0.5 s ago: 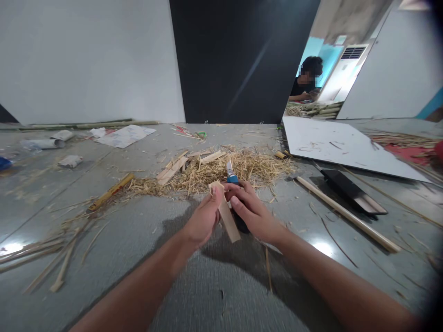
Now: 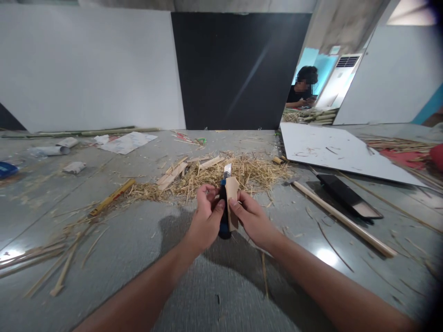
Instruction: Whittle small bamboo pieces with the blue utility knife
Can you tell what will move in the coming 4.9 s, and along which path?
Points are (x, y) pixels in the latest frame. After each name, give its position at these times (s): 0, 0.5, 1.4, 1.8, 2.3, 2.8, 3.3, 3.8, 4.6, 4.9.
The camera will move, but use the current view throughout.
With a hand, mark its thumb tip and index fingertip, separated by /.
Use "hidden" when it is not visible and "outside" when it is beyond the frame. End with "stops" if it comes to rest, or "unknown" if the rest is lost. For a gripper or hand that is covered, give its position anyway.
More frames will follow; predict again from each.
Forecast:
blue and black utility knife: (224, 203) (221, 207) (225, 217) (227, 218) (228, 220) (228, 223) (229, 222) (229, 220) (228, 217) (227, 214)
short flat bamboo piece: (233, 201) (234, 198) (245, 205) (241, 207) (241, 209) (241, 209) (242, 209) (242, 207) (245, 204) (242, 202)
left hand: (224, 199)/(217, 189) (219, 190)/(217, 184) (231, 223)/(231, 213) (231, 225)/(231, 216) (231, 227)/(233, 216) (234, 232)/(234, 222) (233, 231)/(234, 219) (234, 229)/(235, 217) (236, 222)/(224, 216) (233, 219)/(221, 217)
right hand: (230, 198)/(232, 207) (234, 198)/(242, 207) (239, 214)/(234, 205) (231, 222)/(238, 217) (231, 220)/(239, 220) (231, 223)/(243, 223) (231, 223)/(244, 222) (232, 221)/(246, 222) (234, 212)/(252, 220) (233, 210)/(251, 218)

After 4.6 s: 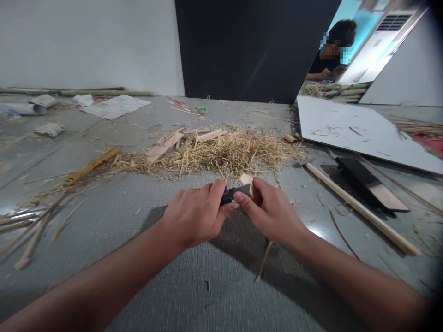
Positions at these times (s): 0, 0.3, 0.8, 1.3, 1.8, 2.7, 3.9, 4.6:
blue and black utility knife: (226, 197) (224, 194) (224, 191) (211, 176) (223, 193) (229, 198) (230, 194) (227, 200)
short flat bamboo piece: (248, 184) (245, 181) (247, 183) (261, 174) (251, 183) (254, 186) (253, 184) (247, 185)
left hand: (234, 204)/(220, 195) (231, 200)/(216, 196) (230, 198)/(216, 195) (219, 183)/(205, 184) (229, 201)/(223, 191) (233, 209)/(234, 192) (233, 201)/(230, 186) (234, 210)/(233, 202)
right hand: (234, 192)/(255, 203) (232, 190)/(254, 201) (233, 185)/(249, 200) (246, 171)/(262, 191) (233, 200)/(239, 186) (232, 200)/(244, 200) (233, 191)/(247, 198) (231, 200)/(246, 202)

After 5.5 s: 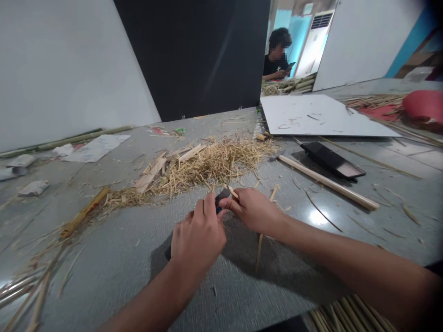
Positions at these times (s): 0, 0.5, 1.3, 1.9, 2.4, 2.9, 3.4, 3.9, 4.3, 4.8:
blue and black utility knife: (218, 203) (215, 202) (219, 210) (218, 209) (217, 205) (217, 202) (177, 177) (215, 205) (219, 208) (218, 204)
left hand: (218, 210)/(211, 196) (218, 211)/(216, 196) (222, 218)/(221, 209) (221, 216)/(217, 214) (216, 212)/(211, 209) (217, 209)/(211, 207) (192, 188)/(184, 189) (219, 211)/(218, 197) (221, 218)/(220, 205) (218, 212)/(213, 209)
right hand: (218, 199)/(235, 210) (217, 203)/(234, 204) (218, 210)/(218, 192) (217, 209)/(235, 205) (217, 201)/(233, 204) (219, 197)/(231, 204) (223, 189)/(236, 199) (216, 203)/(233, 206) (215, 208)/(226, 208) (216, 201)/(233, 206)

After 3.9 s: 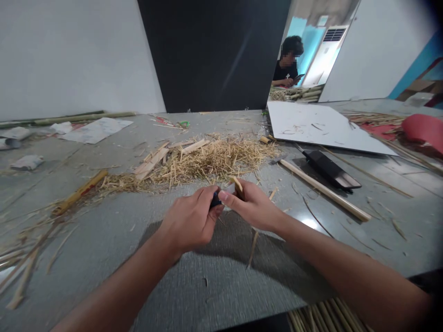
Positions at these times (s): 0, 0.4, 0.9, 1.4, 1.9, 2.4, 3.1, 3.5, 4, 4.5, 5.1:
blue and black utility knife: (215, 198) (219, 202) (218, 199) (152, 164) (218, 206) stops
short flat bamboo piece: (237, 185) (231, 187) (231, 186) (248, 172) (231, 186) (228, 188) stops
left hand: (219, 205)/(219, 192) (221, 211)/(220, 200) (217, 206)/(212, 203) (167, 169)/(162, 170) (219, 211)/(219, 204) (218, 214)/(219, 204) (212, 219)/(217, 208) (212, 218)/(217, 208) (219, 212)/(215, 211) (220, 212)/(216, 209) (222, 212)/(216, 209)
right hand: (218, 196)/(233, 201) (217, 200)/(226, 202) (218, 194)/(232, 202) (231, 174)/(247, 190) (215, 196)/(230, 201) (214, 204)/(228, 203) (211, 217)/(225, 202) (212, 216)/(225, 204) (226, 207)/(227, 204) (230, 207)/(230, 206) (233, 207)/(232, 205)

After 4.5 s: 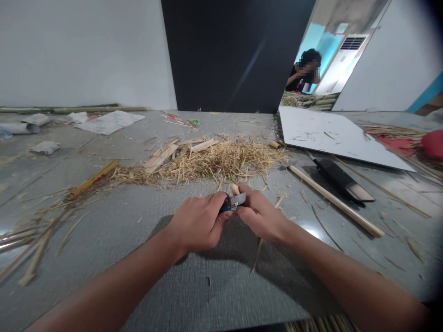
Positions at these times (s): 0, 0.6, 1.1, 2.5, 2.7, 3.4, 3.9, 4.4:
blue and black utility knife: (226, 204) (226, 204) (225, 204) (223, 203) (224, 200) (223, 197) (192, 171) (207, 183)
short flat bamboo piece: (235, 190) (235, 190) (234, 190) (235, 188) (239, 192) (242, 194) (230, 169) (226, 176)
left hand: (228, 213)/(223, 209) (231, 213)/(223, 209) (226, 213)/(222, 211) (219, 214)/(220, 209) (220, 210)/(220, 203) (220, 209)/(217, 201) (193, 176)/(190, 172) (208, 189)/(205, 185)
right hand: (238, 208)/(238, 207) (241, 209)/(240, 207) (232, 210)/(233, 206) (220, 211)/(236, 206) (220, 206)/(237, 206) (220, 206)/(238, 210) (209, 179)/(231, 185) (208, 182)/(219, 188)

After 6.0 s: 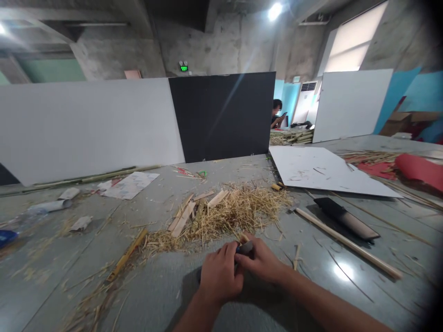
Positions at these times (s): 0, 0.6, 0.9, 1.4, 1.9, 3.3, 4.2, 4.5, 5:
blue and black utility knife: (239, 251) (241, 249) (239, 249) (239, 247) (239, 248) (238, 248) (237, 244) (238, 241) (233, 246)
left hand: (237, 266)/(238, 246) (240, 263)/(238, 244) (239, 263)/(237, 247) (235, 261)/(235, 246) (237, 262)/(236, 248) (238, 257)/(235, 250) (237, 254)/(233, 249) (238, 253)/(231, 251) (234, 252)/(231, 244)
right hand: (235, 258)/(243, 254) (235, 255)/(242, 254) (235, 254)/(244, 253) (234, 253)/(243, 250) (234, 254)/(243, 251) (234, 249)/(244, 255) (233, 244)/(247, 256) (233, 242)/(248, 253) (234, 247)/(243, 259)

